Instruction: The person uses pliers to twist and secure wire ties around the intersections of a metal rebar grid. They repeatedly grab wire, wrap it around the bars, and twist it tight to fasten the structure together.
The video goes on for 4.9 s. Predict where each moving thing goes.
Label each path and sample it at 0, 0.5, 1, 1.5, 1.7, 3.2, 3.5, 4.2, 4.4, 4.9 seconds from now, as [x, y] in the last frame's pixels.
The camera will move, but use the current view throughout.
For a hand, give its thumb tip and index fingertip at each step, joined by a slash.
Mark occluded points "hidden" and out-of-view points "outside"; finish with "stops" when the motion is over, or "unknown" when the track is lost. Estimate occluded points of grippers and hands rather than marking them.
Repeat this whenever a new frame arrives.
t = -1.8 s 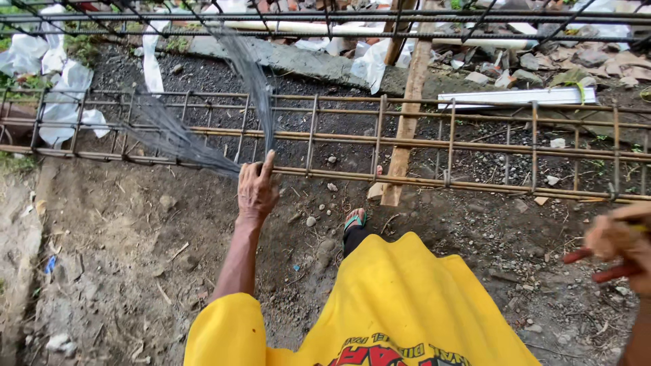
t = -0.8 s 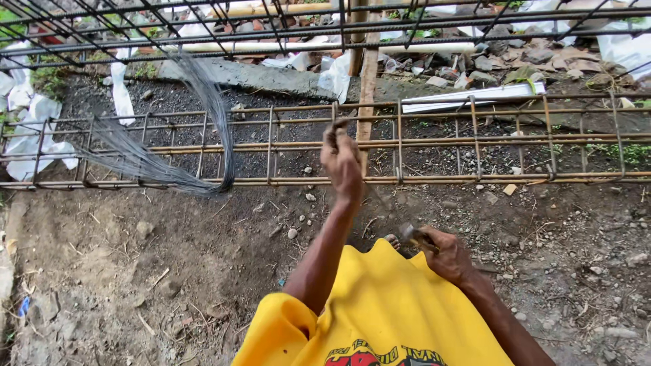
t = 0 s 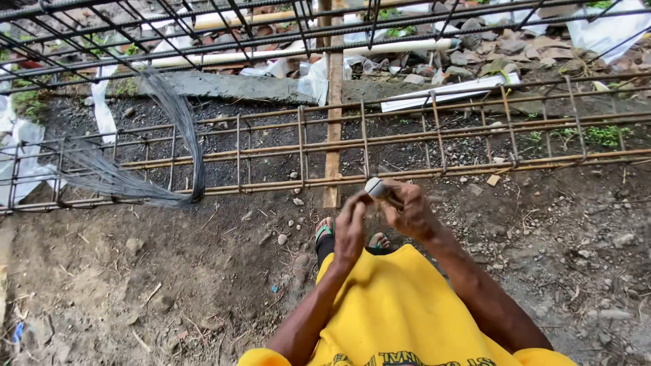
red-handled pliers: [384, 194] [382, 217] [365, 239] [361, 229] [370, 224] [369, 206] [370, 204] [370, 203] [368, 200] [367, 198]
thin strand of tie wire: hidden [354, 198] [337, 215] [329, 209] [341, 202] [385, 171] [388, 170] stops
left hand: [362, 202]/[370, 192] [361, 205]/[355, 173] [328, 209]/[324, 198] [322, 199]/[323, 194] [340, 196]/[343, 192] [377, 170]/[378, 174] [372, 170]/[375, 165] [378, 175]/[376, 177] stops
right hand: [371, 197]/[370, 198] [365, 235]/[362, 231] [358, 238]/[353, 235] [345, 231]/[344, 230] [351, 225]/[352, 223] [361, 195]/[352, 206] [363, 194]/[354, 207] [357, 192]/[350, 204] [358, 190]/[351, 200] [359, 189]/[352, 197]

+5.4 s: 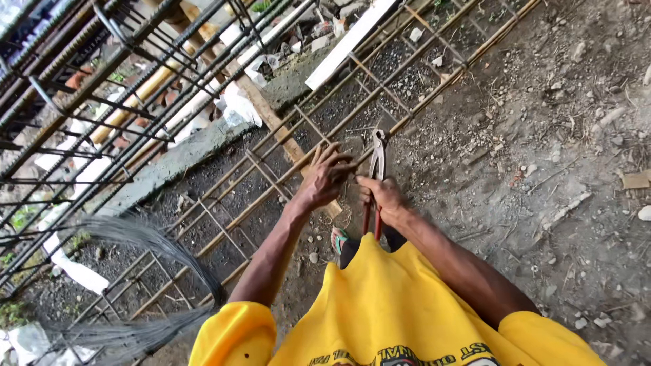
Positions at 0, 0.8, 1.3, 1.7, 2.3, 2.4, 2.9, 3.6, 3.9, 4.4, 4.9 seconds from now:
red-handled pliers: [375, 178] [370, 155] [361, 146] [393, 197] [394, 210] [394, 210] [395, 211] [387, 211] [392, 205] [386, 210] [386, 214]
thin strand of tie wire: [358, 144] [353, 157] [353, 157] [351, 170] [357, 178] [356, 179] [353, 175] stops
left hand: [354, 175]/[357, 170] [354, 171]/[355, 169] [356, 170]/[356, 174] [347, 180]/[348, 182] [365, 191]/[367, 185] [365, 192]/[368, 187] [373, 180]/[377, 182] [375, 176]/[386, 185] [383, 175]/[394, 186] [382, 185]/[389, 187] [383, 187]/[389, 203]
right hand: [356, 179]/[365, 183] [374, 170]/[376, 170] [370, 159]/[372, 163] [375, 201]/[381, 207] [377, 215]/[379, 212] [375, 212]/[378, 213] [378, 178]/[378, 216] [405, 214]/[394, 240] [399, 237]/[396, 221] [400, 237]/[388, 235] [400, 252]/[398, 249]

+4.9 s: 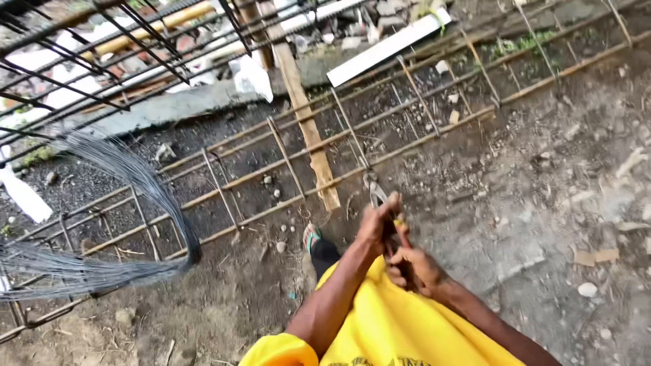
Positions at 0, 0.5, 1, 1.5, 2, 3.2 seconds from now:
red-handled pliers: [391, 220] [373, 216] [351, 211] [353, 194] [346, 213] [340, 234]
thin strand of tie wire: [368, 172] [349, 185] [325, 201] [304, 201] [302, 203] [301, 205]
left hand: [398, 192]/[399, 209] [355, 189]/[354, 182] [334, 205]/[332, 204] [312, 201]/[314, 203] [299, 203]/[305, 204] [293, 207]/[297, 205]
right hand: [392, 259]/[389, 257] [372, 241]/[376, 240] [343, 231]/[340, 228] [352, 203]/[353, 221] [331, 216]/[337, 222] [331, 239]/[325, 236]

